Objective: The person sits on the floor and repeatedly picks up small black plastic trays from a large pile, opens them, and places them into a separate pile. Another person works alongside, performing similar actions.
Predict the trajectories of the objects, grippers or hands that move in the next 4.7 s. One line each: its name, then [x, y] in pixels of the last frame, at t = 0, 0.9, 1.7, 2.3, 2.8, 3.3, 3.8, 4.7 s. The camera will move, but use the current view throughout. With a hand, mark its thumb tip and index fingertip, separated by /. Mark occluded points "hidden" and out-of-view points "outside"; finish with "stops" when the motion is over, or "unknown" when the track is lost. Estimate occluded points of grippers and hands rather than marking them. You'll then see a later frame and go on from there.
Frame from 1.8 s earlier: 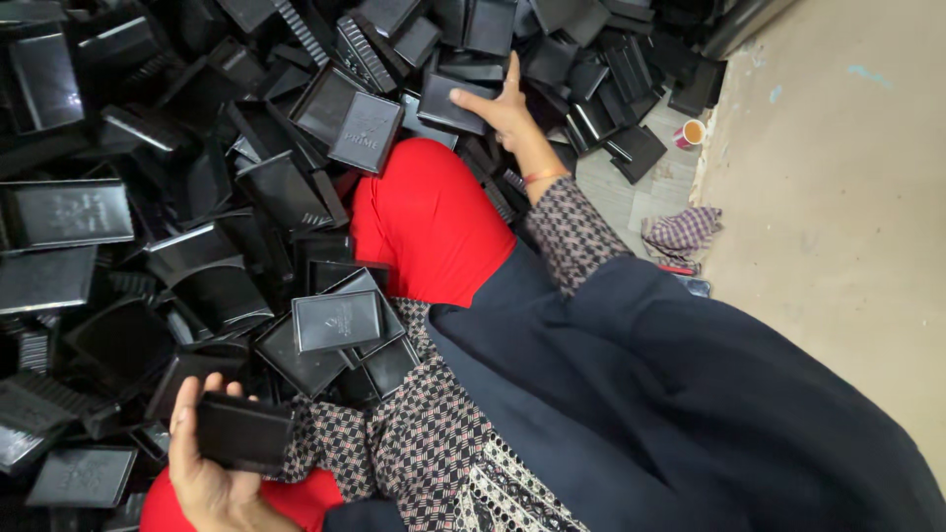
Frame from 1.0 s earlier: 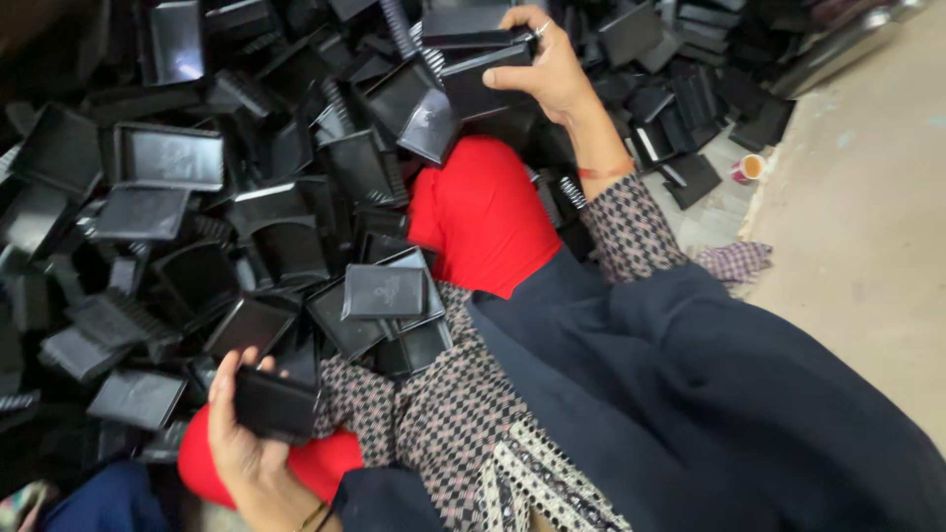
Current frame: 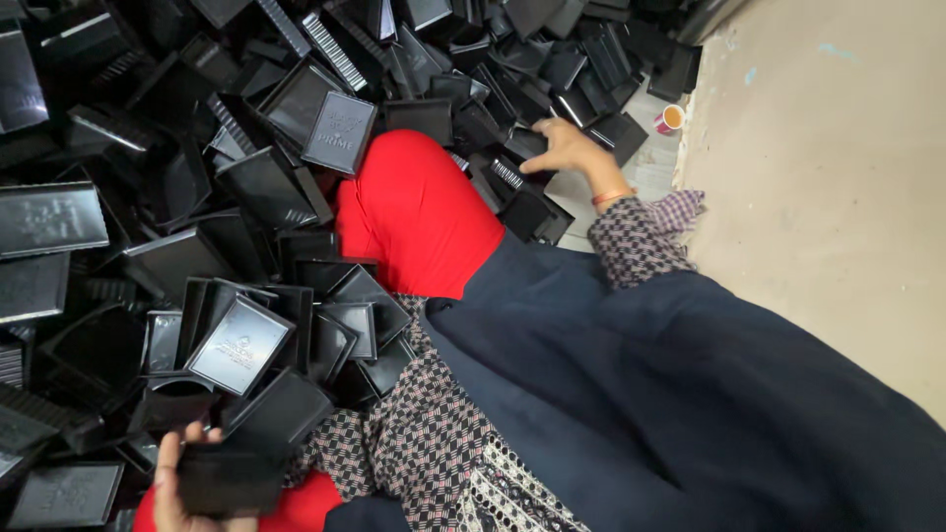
black plastic tray: [229, 480] [190, 498] [227, 468] [225, 470] [221, 476] [225, 470] stops
bunch of black plastic trays: [526, 145] [443, 87] [262, 405] stops
glossy black plastic tray: hidden [435, 99] [384, 182] stops
bunch of black plastic trays: hidden hidden [514, 185] [213, 173] [170, 340] stops
black plastic tray: hidden hidden hidden hidden [536, 186] [524, 224] [541, 209] [410, 130]
left hand: [155, 477]/[176, 443] [106, 509]/[133, 473] [158, 487]/[175, 448] [157, 494]/[172, 450] [147, 503]/[167, 459] [156, 496]/[171, 452] [155, 488]/[175, 445] [151, 483]/[168, 439]
right hand: [535, 164]/[557, 135] [532, 89]/[537, 22] [511, 202]/[502, 183] [357, 160]/[328, 37] [547, 182]/[547, 164] [516, 232]/[513, 218] [549, 214]/[559, 210] [491, 102]/[478, 64]

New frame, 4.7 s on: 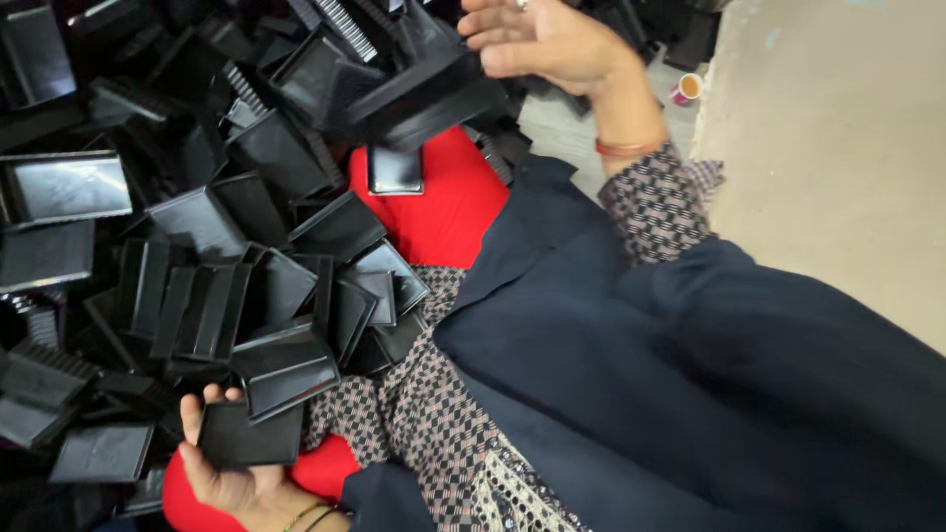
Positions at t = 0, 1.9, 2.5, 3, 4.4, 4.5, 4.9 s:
black plastic tray: [251, 433] [293, 386] [293, 386] [293, 386] [365, 380] [357, 382] [351, 369]
black plastic tray: [421, 96] [346, 159] [346, 159] [346, 159] [312, 324] [299, 339] [287, 344]
left hand: [178, 447]/[194, 406] [564, 382]/[578, 366] [488, 367]/[528, 337] [459, 348]/[447, 308] [300, 348]/[304, 327] [282, 357]/[280, 330] [264, 369]/[267, 340]
right hand: [503, 66]/[490, 28] [591, 87]/[556, 59] [524, 290]/[501, 272] [459, 149]/[455, 141] [337, 279]/[327, 273] [320, 290]/[314, 282] [335, 364]/[282, 320]

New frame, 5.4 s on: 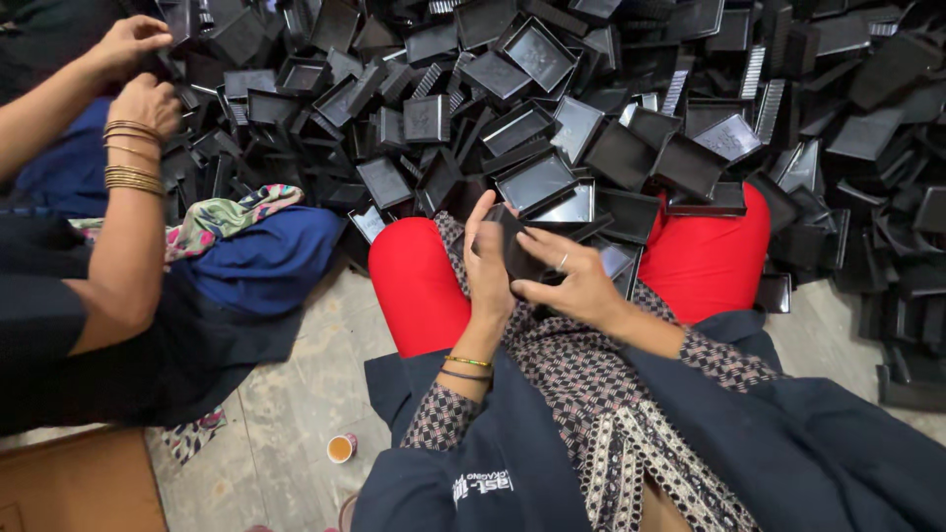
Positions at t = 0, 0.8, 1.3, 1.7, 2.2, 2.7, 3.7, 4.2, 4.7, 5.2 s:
black plastic tray: hidden hidden [523, 142] [397, 254] [505, 255] [506, 258] hidden hidden hidden hidden
black plastic tray: hidden hidden hidden hidden hidden hidden hidden [542, 131] [488, 261] [501, 287]
black ribbed plastic tray: hidden hidden hidden hidden hidden hidden [523, 187] [523, 187] [522, 194] [522, 279]
left hand: [486, 225]/[491, 195] [420, 244]/[417, 226] [469, 244]/[456, 227] [395, 240]/[365, 226] [499, 220]/[503, 207] [450, 219]/[488, 195] [646, 374]/[675, 357] [566, 394]/[570, 348] [443, 242]/[489, 224] [461, 237]/[519, 245]
right hand: [523, 288]/[523, 236] [523, 9]/[527, 6] [555, 173]/[556, 169] [435, 210]/[421, 191] [523, 211]/[514, 186] [527, 269]/[522, 221] unknown

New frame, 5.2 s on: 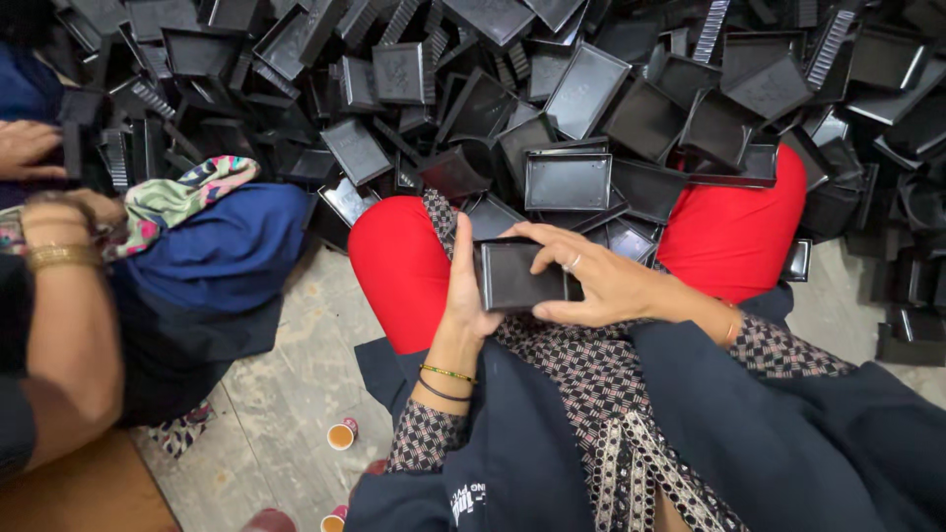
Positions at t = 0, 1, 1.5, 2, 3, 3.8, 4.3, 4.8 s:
black plastic tray: [506, 276] [490, 258] [492, 244] hidden hidden hidden hidden hidden
black ribbed plastic tray: [532, 275] [500, 250] [500, 230] hidden hidden hidden hidden hidden
black plastic tray: hidden hidden hidden [568, 180] [522, 230] [512, 248] [515, 251] hidden
black ribbed plastic tray: hidden hidden hidden hidden outside [538, 206] [516, 243] hidden
left hand: [454, 217]/[521, 221] [513, 252]/[465, 200] [508, 259]/[486, 223] [451, 206]/[443, 187] [503, 201]/[501, 193] [450, 202]/[500, 171] [433, 208]/[485, 185] [383, 208]/[409, 170]
right hand: [541, 311]/[538, 268] [532, 296]/[521, 236] [539, 269]/[529, 231] [568, 22]/outside [539, 23]/outside [544, 243]/[541, 188] [549, 284]/[535, 231] outside

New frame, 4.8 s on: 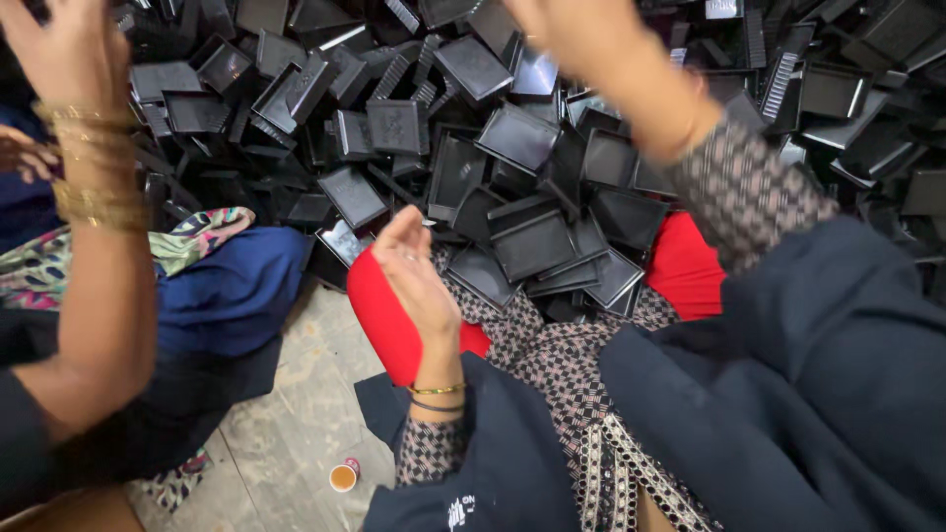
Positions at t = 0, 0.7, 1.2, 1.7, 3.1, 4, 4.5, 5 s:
black plastic tray: [517, 137] [449, 272] [475, 262] [480, 273] hidden hidden hidden hidden
black ribbed plastic tray: hidden [536, 111] [503, 198] [484, 261] hidden hidden hidden hidden
black plastic tray: hidden hidden hidden hidden [459, 263] [471, 271] [478, 262] outside
black ribbed plastic tray: hidden hidden hidden hidden [570, 188] [504, 255] [479, 251] outside
left hand: [380, 250]/[403, 213] [394, 240]/[415, 212] [406, 227]/[455, 192] [410, 242]/[459, 220] [400, 234]/[423, 202] [408, 251]/[444, 207] [479, 241]/[448, 210] [422, 258]/[409, 209]
right hand: [506, 12]/[523, 9] [508, 185]/[512, 141] [506, 235]/[494, 170] [523, 296]/[512, 257] [552, 211]/[564, 180] [523, 301]/[516, 249] [511, 303]/[497, 253] [490, 6]/outside

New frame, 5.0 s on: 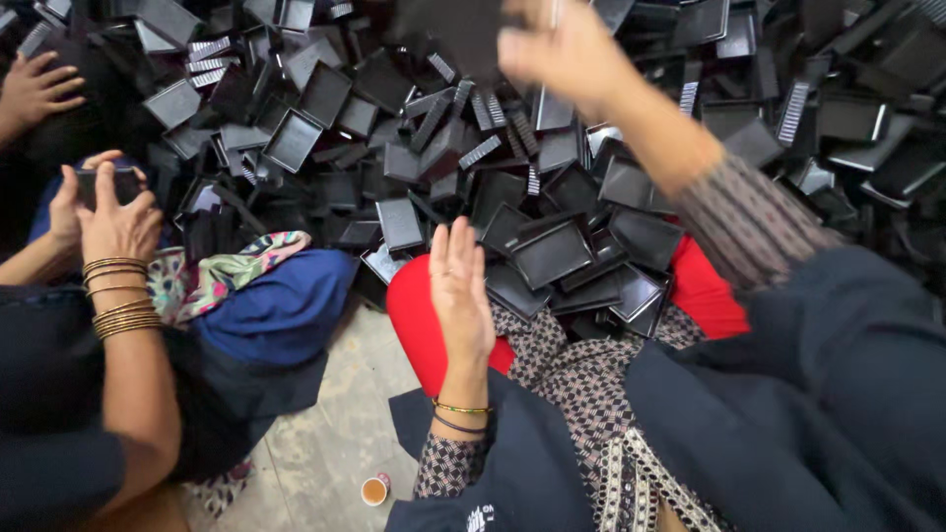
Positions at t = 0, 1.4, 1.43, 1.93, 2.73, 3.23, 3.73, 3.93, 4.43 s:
black plastic tray: hidden [507, 319] [510, 317] [513, 283] [511, 295] [526, 304] hidden hidden hidden
black ribbed plastic tray: hidden [506, 142] [510, 151] [523, 257] [516, 285] [528, 297] hidden hidden hidden
black ribbed plastic tray: hidden hidden hidden hidden [443, 147] [443, 147] [443, 147] [440, 154] [534, 133]
left hand: [453, 271]/[442, 230] [466, 272]/[499, 259] [467, 266]/[505, 255] [459, 250]/[475, 217] [444, 261]/[488, 246] [446, 279]/[482, 278] [435, 267]/[444, 247] [467, 277]/[475, 265] [483, 265]/[478, 253]
right hand: [512, 54]/[505, 26] [538, 152]/[528, 130] [547, 170]/[535, 149] [536, 301]/[527, 253] [537, 344]/[518, 280] [553, 320]/[532, 286] unknown

